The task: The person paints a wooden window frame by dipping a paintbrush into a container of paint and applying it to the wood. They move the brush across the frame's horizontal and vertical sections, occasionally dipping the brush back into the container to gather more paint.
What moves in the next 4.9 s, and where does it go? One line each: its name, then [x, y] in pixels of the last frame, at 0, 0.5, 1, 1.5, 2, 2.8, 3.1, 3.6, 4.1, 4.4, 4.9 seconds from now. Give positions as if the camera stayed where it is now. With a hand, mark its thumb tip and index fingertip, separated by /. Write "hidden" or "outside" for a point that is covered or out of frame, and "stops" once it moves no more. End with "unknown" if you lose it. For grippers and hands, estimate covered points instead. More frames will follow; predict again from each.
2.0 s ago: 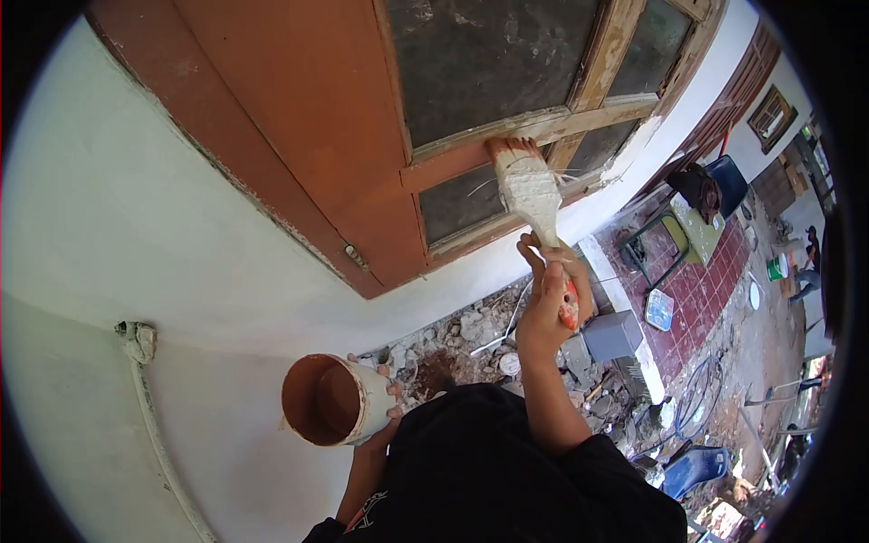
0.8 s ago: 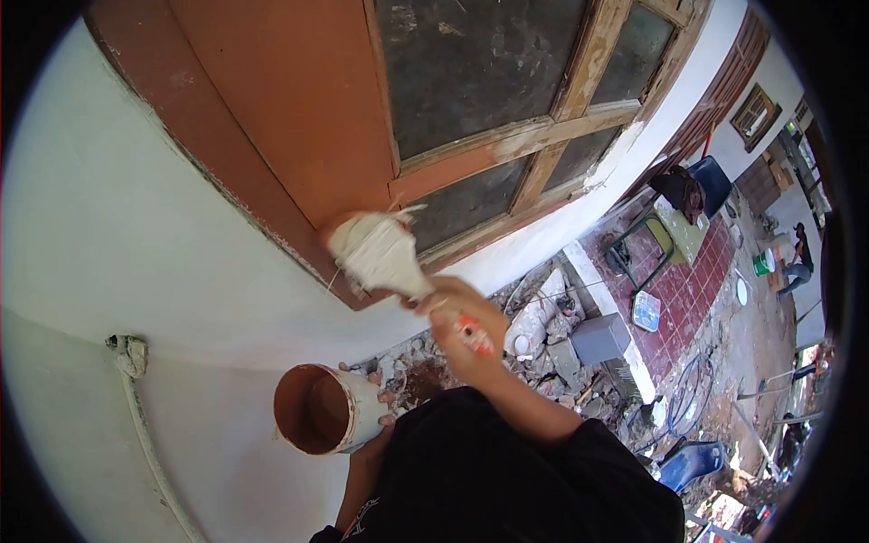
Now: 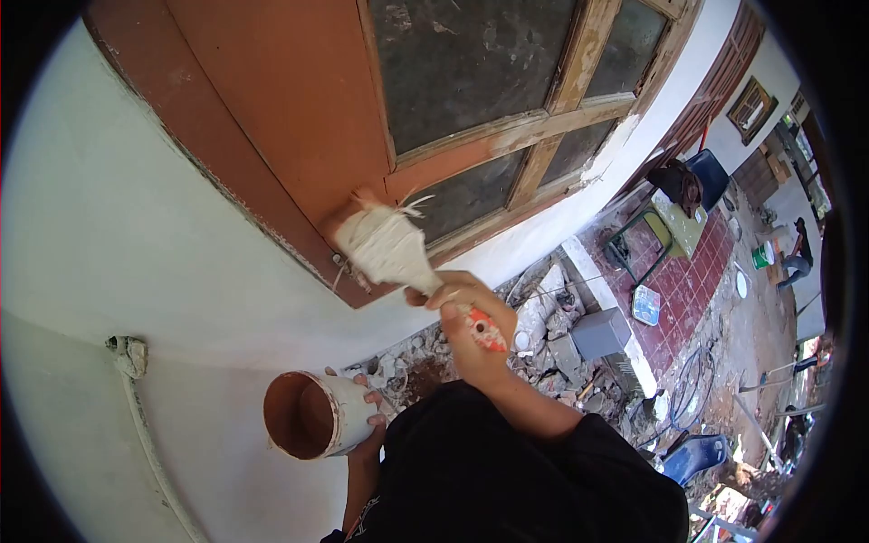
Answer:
paintbrush with orange handle: [410, 266] [423, 252] [600, 180] [516, 202] [595, 230] [497, 353] [463, 364] [493, 342] [547, 322] [508, 369] [493, 371]
white container of brown paint: [319, 415] [329, 416] [338, 406] [345, 397] [355, 385] [447, 355] [448, 362] [440, 357] [451, 355] [466, 362] [475, 369]
left hand: [314, 410]/[326, 372] [321, 407]/[338, 371] [337, 396]/[349, 363] [353, 388]/[359, 355] [343, 383]/[373, 352] [384, 354]/[431, 319] [386, 359]/[433, 329] [381, 360]/[425, 330] [388, 363]/[433, 336] [410, 363]/[451, 334] [419, 364]/[458, 340]
right hand: [445, 303]/[434, 301] [456, 294]/[446, 289] [599, 212]/[586, 207] [551, 233]/[536, 237] [645, 261]/[623, 244] [517, 365]/[507, 355] [478, 375]/[467, 366] [516, 347]/[505, 336] [585, 297]/[569, 300] [523, 380]/[512, 370] [509, 381]/[502, 374]

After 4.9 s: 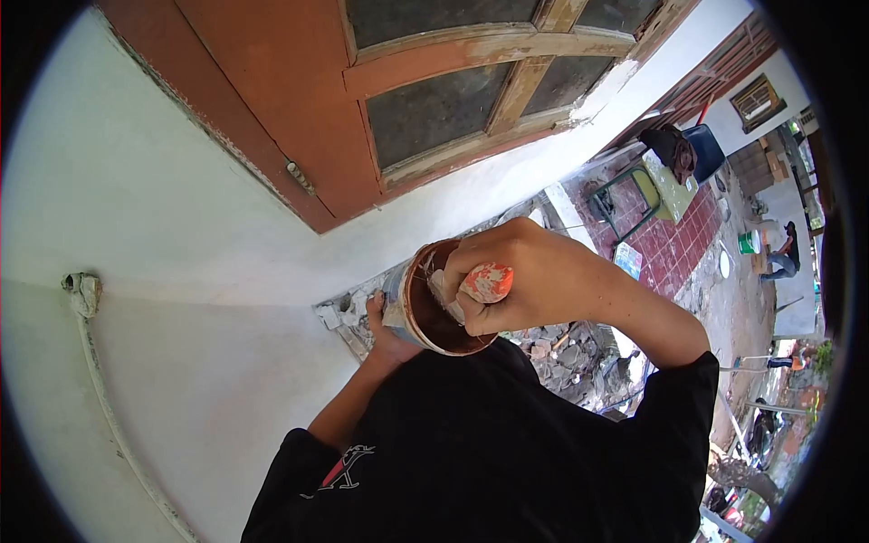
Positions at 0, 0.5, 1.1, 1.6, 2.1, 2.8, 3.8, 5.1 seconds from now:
paintbrush with orange handle: [459, 291] [523, 238] [562, 161] [609, 100] [524, 130] [516, 117] [558, 116] [469, 128]
white container of brown paint: [443, 299] [418, 266] [406, 257] [353, 270] [356, 271] [343, 268] [301, 276] [295, 289]
left hand: [380, 290]/[426, 266] [354, 277]/[414, 250] [355, 267]/[422, 251] [323, 288]/[379, 251] [325, 287]/[378, 253] [320, 286]/[368, 249] [294, 293]/[325, 242] [283, 302]/[314, 255]
right hand: [478, 304]/[469, 295] [568, 219]/[545, 224] [608, 203]/[580, 174] [629, 131]/[616, 110] [561, 152]/[540, 129] [550, 139]/[530, 115] [584, 148]/[565, 122] [513, 150]/[492, 127]

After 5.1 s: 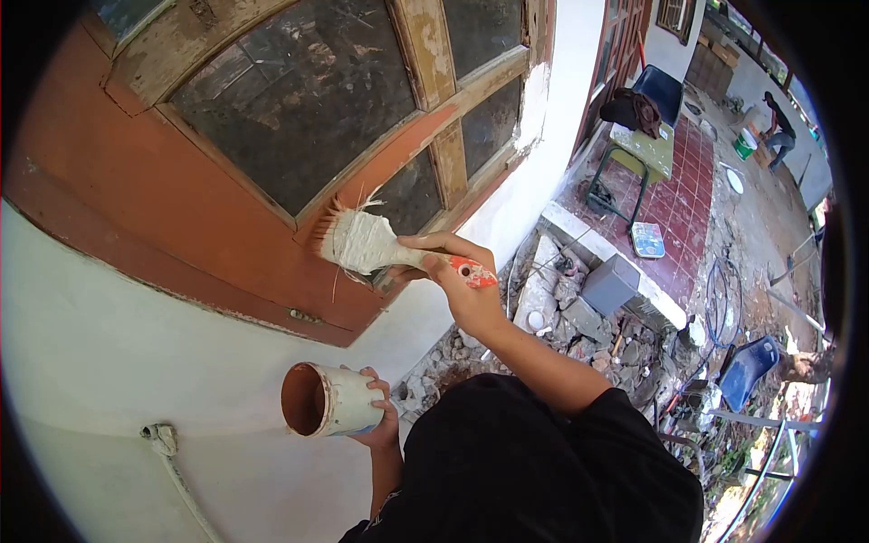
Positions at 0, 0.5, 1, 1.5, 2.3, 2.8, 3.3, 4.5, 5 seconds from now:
paintbrush with orange handle: [390, 250] [489, 150] [404, 241] [503, 142] [515, 134] [394, 265] [494, 139] [399, 214] [374, 218]
white container of brown paint: [333, 400] [330, 408] [332, 397] [330, 399] [329, 403] [332, 398] [324, 417] [323, 428] [320, 432]
left hand: [326, 413]/[339, 370] [326, 420]/[338, 377] [328, 413]/[341, 367] [327, 413]/[340, 367] [326, 416]/[338, 371] [329, 410]/[341, 367] [321, 429]/[331, 385] [321, 435]/[323, 398] [319, 439]/[321, 402]
right hand: [430, 249]/[408, 237] [514, 172]/[497, 160] [442, 248]/[425, 253] [521, 161]/[508, 160] [537, 156]/[524, 154] [439, 262]/[424, 273] [519, 164]/[503, 162] [442, 198]/[431, 202] [406, 193]/[399, 200]

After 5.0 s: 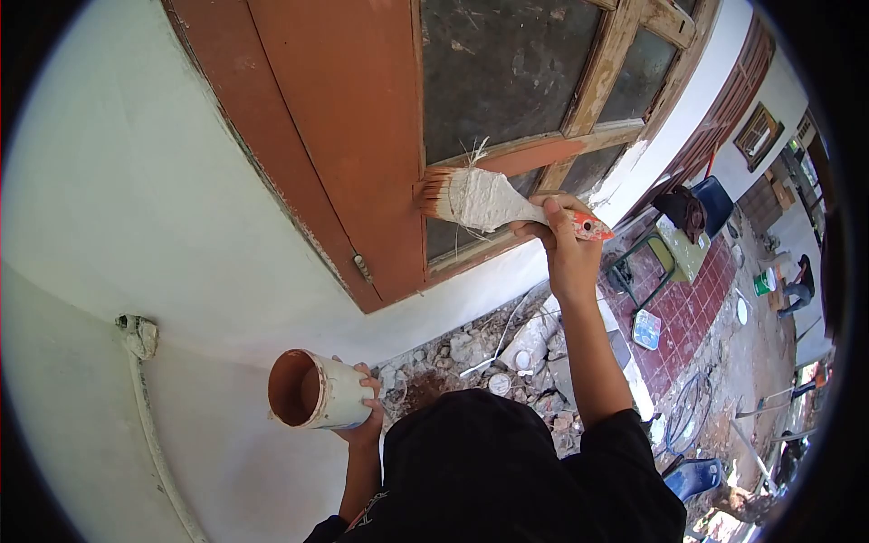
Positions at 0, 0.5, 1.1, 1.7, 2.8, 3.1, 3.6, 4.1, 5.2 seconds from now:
paintbrush with orange handle: [508, 206] [509, 209] [523, 188] [502, 202] [493, 203] [486, 207] [491, 202] [496, 194] [534, 182]
white container of brown paint: [319, 391] [324, 387] [327, 389] [325, 390] [327, 385] [330, 380] hidden hidden [353, 364]
right hand: [553, 200]/[535, 202] [542, 201]/[533, 207] [550, 212]/[547, 184] [545, 240]/[534, 221] [532, 231]/[535, 222] [522, 232]/[522, 223] [528, 236]/[526, 224] [535, 227]/[529, 211] [572, 211]/[563, 193]

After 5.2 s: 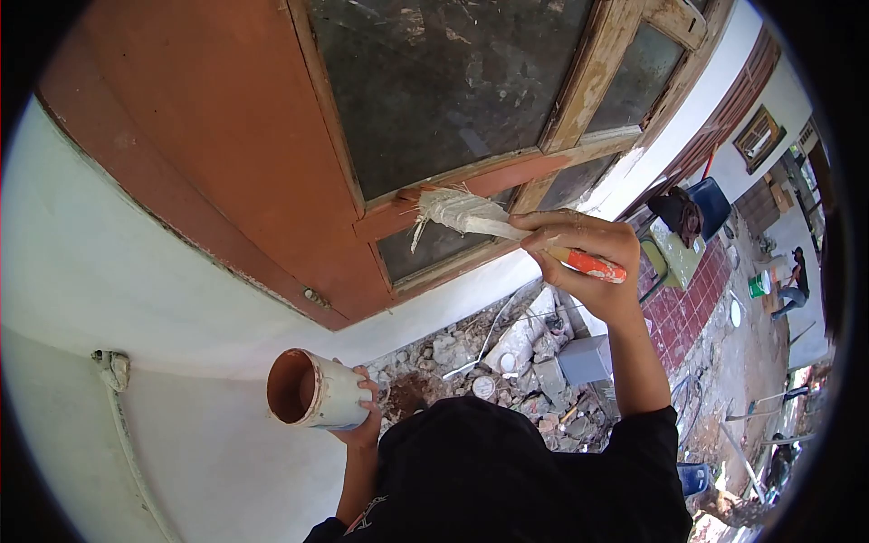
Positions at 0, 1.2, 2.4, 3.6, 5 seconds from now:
paintbrush with orange handle: [493, 224] [572, 210] [470, 264] [468, 272] [535, 234]
white container of brown paint: [316, 390] [317, 390] [301, 407] [311, 396] [315, 401]
left hand: [312, 402]/[333, 362] [311, 395]/[333, 359] [296, 414]/[314, 377] [305, 402]/[327, 366] [311, 403]/[332, 369]
right hand: [538, 258]/[526, 240] [589, 238]/[591, 222] [500, 289]/[495, 271] [492, 329]/[479, 310] [549, 277]/[547, 269]

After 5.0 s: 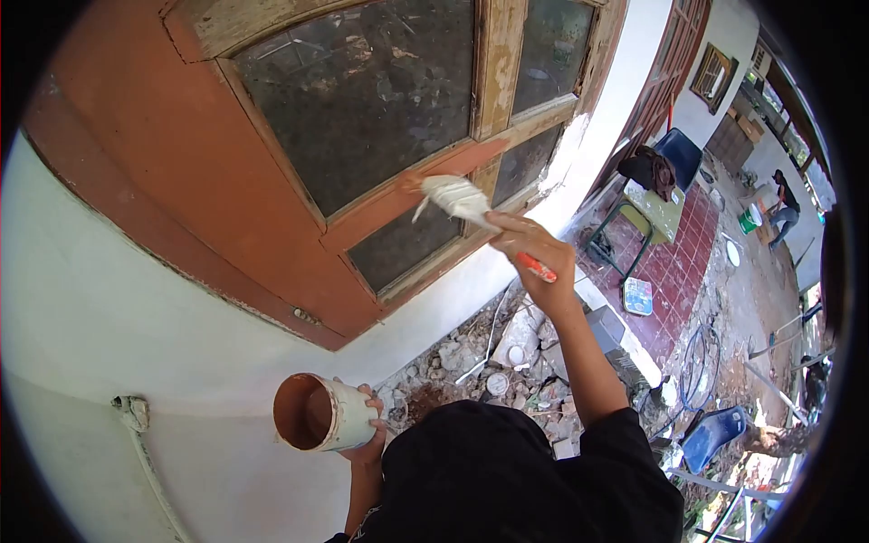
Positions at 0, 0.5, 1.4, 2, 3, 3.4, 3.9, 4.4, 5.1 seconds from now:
paintbrush with orange handle: [479, 213] [385, 300] [389, 300] [453, 239] [558, 220] [591, 241] [560, 243] [516, 231] [400, 358]
white container of brown paint: [323, 414] [325, 422] [331, 427] [342, 422] [377, 369] [391, 346] [380, 369] [371, 372] [407, 371]
left hand: [320, 417]/[333, 381] [319, 422]/[334, 388] [324, 426]/[336, 395] [336, 415]/[348, 385] [354, 379]/[393, 343] [367, 352]/[414, 320] [348, 388]/[402, 351] [340, 389]/[371, 353] [343, 383]/[381, 340]
right hand: [503, 249]/[497, 242] [414, 340]/[402, 328] [418, 323]/[414, 319] [460, 277]/[463, 266] [603, 207]/[591, 210] [630, 228]/[621, 229] [603, 215]/[590, 220] [576, 177]/[555, 186] [397, 362]/[402, 350]

